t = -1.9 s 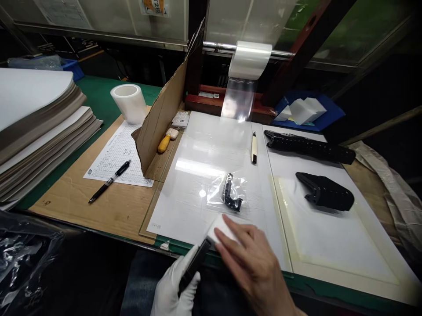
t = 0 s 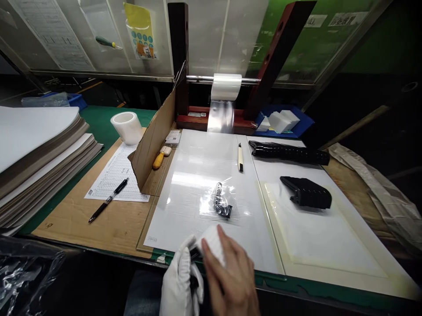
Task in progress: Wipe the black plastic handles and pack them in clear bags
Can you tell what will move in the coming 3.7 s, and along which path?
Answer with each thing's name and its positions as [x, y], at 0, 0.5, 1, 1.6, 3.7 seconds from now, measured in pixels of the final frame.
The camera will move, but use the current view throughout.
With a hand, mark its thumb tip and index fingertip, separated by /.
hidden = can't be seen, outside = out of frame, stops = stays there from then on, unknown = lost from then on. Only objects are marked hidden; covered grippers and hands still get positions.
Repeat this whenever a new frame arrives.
white wiping sponge: [212, 244] [216, 249] [220, 254] [220, 245] [205, 231]
black plastic handle: [195, 262] [199, 283] [200, 262] [199, 273] [178, 263]
left hand: [191, 246]/[196, 240] [192, 251]/[198, 244] [184, 236]/[196, 237] [198, 255]/[201, 252] [189, 254]/[194, 240]

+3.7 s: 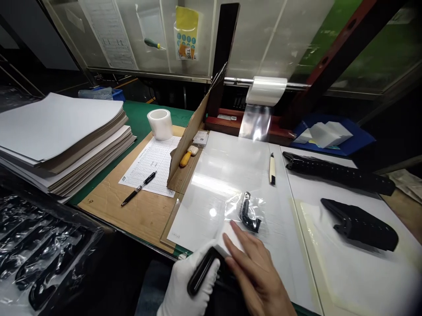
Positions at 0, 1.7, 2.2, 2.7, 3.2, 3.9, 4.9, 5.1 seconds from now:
white wiping sponge: [228, 240] [207, 187] stops
black plastic handle: [203, 267] hidden hidden [301, 266] [253, 196] stops
cream utility knife: [272, 169] [272, 169] [272, 169] [272, 169] [272, 169] [280, 173] [279, 154] [277, 155]

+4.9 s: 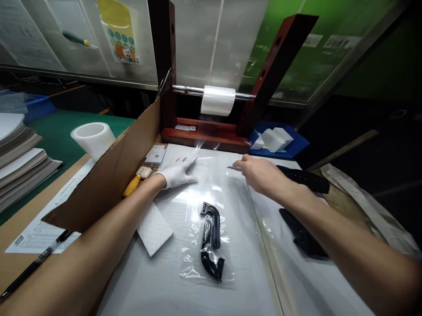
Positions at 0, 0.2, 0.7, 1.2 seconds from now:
cream utility knife: [236, 169] [233, 172] [222, 182] [227, 190]
clear plastic bag: [208, 237] [209, 236] [210, 243] [215, 252]
left hand: [201, 181]/[197, 158] [203, 185]/[199, 162] [214, 196]/[213, 193] [218, 255]/[205, 264]
right hand: [243, 170]/[235, 171] [221, 176]/[221, 176] [235, 197]/[233, 185] [241, 244]/[227, 239]

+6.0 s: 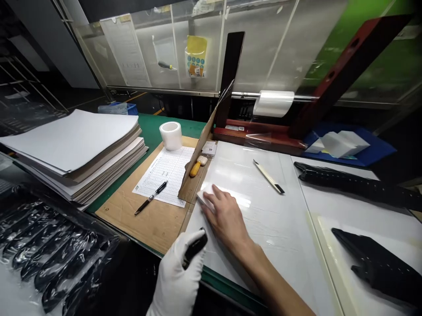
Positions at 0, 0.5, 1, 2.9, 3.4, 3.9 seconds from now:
white wiping sponge: [206, 195] [236, 282] [239, 277] [228, 275] [262, 267] [252, 287]
black plastic handle: [194, 249] hidden hidden [219, 300] [227, 270] [235, 291]
right hand: [209, 204]/[210, 189] [256, 287]/[245, 260] [244, 294]/[235, 266] [249, 290]/[232, 268] [269, 282]/[266, 252] [265, 293]/[243, 271]

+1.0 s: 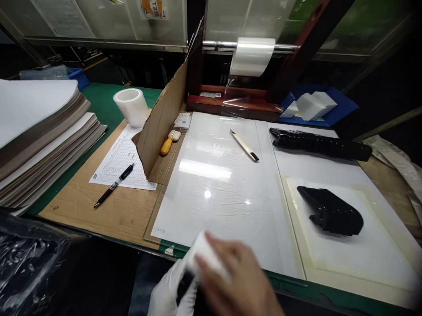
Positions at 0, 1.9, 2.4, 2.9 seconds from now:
white wiping sponge: [206, 255] [197, 254] [231, 238] [219, 262]
black plastic handle: hidden [189, 277] [198, 247] [201, 271]
right hand: [212, 269]/[202, 244] [218, 262]/[199, 247] [238, 251]/[235, 223] [229, 270]/[213, 245]

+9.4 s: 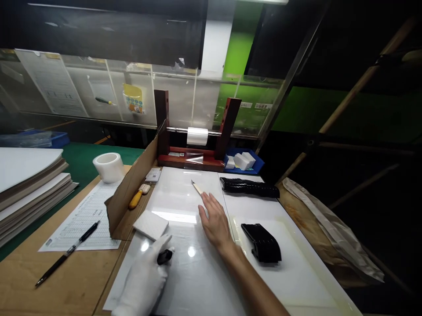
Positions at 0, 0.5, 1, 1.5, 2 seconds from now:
black plastic handle: [164, 257] [160, 251] [156, 246] [191, 243] [190, 238]
cream utility knife: [198, 189] [207, 183] [211, 191] stops
right hand: [203, 211]/[201, 200] [197, 192]/[201, 183] [187, 199]/[190, 202] [189, 312]/outside [198, 243]/[197, 236]

